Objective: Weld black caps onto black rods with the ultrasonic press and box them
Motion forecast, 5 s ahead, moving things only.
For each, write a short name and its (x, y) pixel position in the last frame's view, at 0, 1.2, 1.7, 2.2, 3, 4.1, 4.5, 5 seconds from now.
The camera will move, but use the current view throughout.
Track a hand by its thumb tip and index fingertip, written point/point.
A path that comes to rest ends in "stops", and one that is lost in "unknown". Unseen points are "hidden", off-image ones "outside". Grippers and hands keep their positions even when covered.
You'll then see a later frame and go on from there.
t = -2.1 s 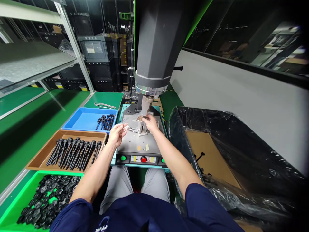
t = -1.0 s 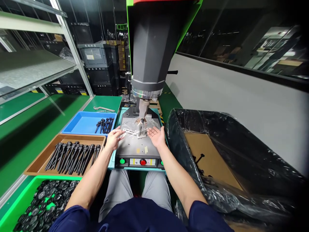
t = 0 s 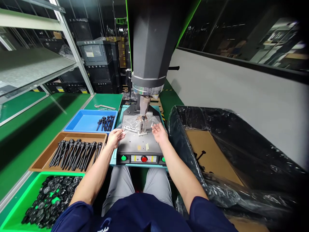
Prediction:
left hand: (123, 130)/(121, 130) (122, 131)/(119, 132) (121, 133)/(118, 132) (120, 133)/(117, 131) (120, 134)/(118, 132) (123, 155)/(118, 147) stops
right hand: (159, 123)/(158, 125) (158, 125)/(156, 128) (154, 127)/(156, 128) (154, 128)/(156, 129) (154, 129)/(156, 130) (165, 159)/(172, 151) stops

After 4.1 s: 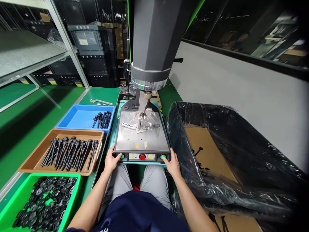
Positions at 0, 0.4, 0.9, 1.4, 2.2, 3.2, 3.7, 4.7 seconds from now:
black rod with round head: (142, 117) (142, 117) (142, 117) (142, 117) (142, 117) (145, 128) (142, 147) (123, 154)
left hand: (121, 153)/(115, 145) (120, 155)/(115, 145) (119, 154)/(114, 146) (136, 136)/(139, 137) (130, 128)/(127, 126) (132, 126)/(124, 122) (130, 136)/(128, 136) (124, 161)/(125, 162)
right hand: (163, 156)/(170, 148) (164, 157)/(170, 148) (163, 157)/(171, 148) (166, 155)/(170, 150) (136, 131)/(136, 124) (146, 123)/(147, 121) (144, 140)/(145, 137) (139, 149)/(140, 142)

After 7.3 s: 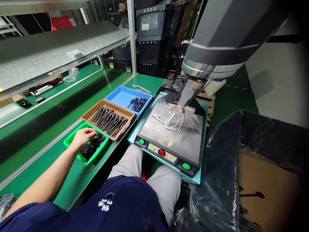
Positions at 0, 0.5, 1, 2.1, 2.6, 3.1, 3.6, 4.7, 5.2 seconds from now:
clear plastic film sheet: (178, 117) (178, 117) (178, 117) (178, 117) (178, 117) (175, 116) (173, 115) (170, 113) (170, 113)
black rod with round head: hidden hidden outside (161, 164) (170, 167) (165, 161) (164, 132) (176, 111) (175, 111)
round black cap: (96, 133) (151, 142) (162, 141) (163, 150) (175, 157) (167, 149) hidden (179, 108) (180, 109)
left hand: (98, 132)/(96, 132) (151, 144)/(151, 139) (160, 142)/(161, 140) (160, 153)/(166, 149) (167, 143)/(167, 138) (163, 120)/(164, 121) (164, 116)/(162, 117) (168, 108)/(166, 109) (167, 108)/(166, 109)

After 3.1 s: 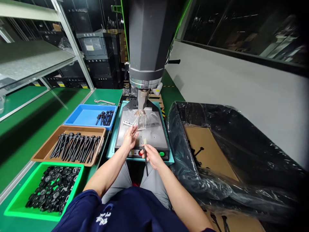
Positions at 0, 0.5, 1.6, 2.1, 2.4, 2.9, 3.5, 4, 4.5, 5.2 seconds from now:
black rod with round head: (146, 160) (136, 136) (139, 116) stops
round black cap: (144, 149) hidden (141, 113) (142, 113) (143, 113) hidden hidden hidden hidden hidden
left hand: (133, 126)/(134, 126) (133, 123)/(131, 124) (133, 115)/(132, 116) (132, 115)/(132, 116) (135, 118)/(132, 120) (135, 121)/(132, 124) (131, 119)/(130, 121) (132, 120)/(130, 121) (131, 122)/(131, 123) (130, 125)/(130, 126)
right hand: (145, 145)/(142, 146) (136, 128)/(135, 127) (140, 113)/(141, 110) (142, 112)/(140, 112) (147, 114)/(146, 112) (146, 124)/(146, 121) (153, 118)/(148, 118) (150, 122)/(146, 124) (147, 134)/(144, 135) (153, 140)/(150, 140)

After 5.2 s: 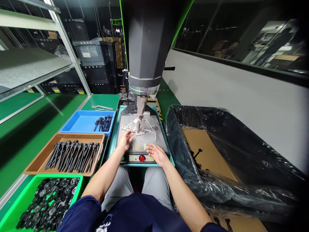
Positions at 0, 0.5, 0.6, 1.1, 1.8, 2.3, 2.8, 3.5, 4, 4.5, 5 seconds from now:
black rod with round head: (140, 121) (140, 121) (140, 121) (140, 121) (140, 121) (140, 121) (140, 121) (141, 119) (141, 118) (139, 150) (141, 150)
left hand: (129, 130)/(130, 131) (120, 156)/(115, 150) (120, 155)/(115, 150) (120, 156)/(115, 150) (134, 148)/(134, 144) (136, 125)/(136, 126) (135, 123)/(136, 124) (136, 120)/(137, 121) (135, 121)/(136, 121) (136, 129)/(137, 131) (141, 157)/(139, 151)
right hand: (154, 145)/(150, 144) (164, 159)/(169, 154) (163, 158)/(168, 153) (163, 158)/(169, 153) (164, 159)/(169, 154) (165, 157)/(166, 154) (139, 136)/(138, 130) (140, 117)/(140, 115) (141, 116)/(141, 115) (142, 139)/(142, 140) (138, 152)/(141, 147)

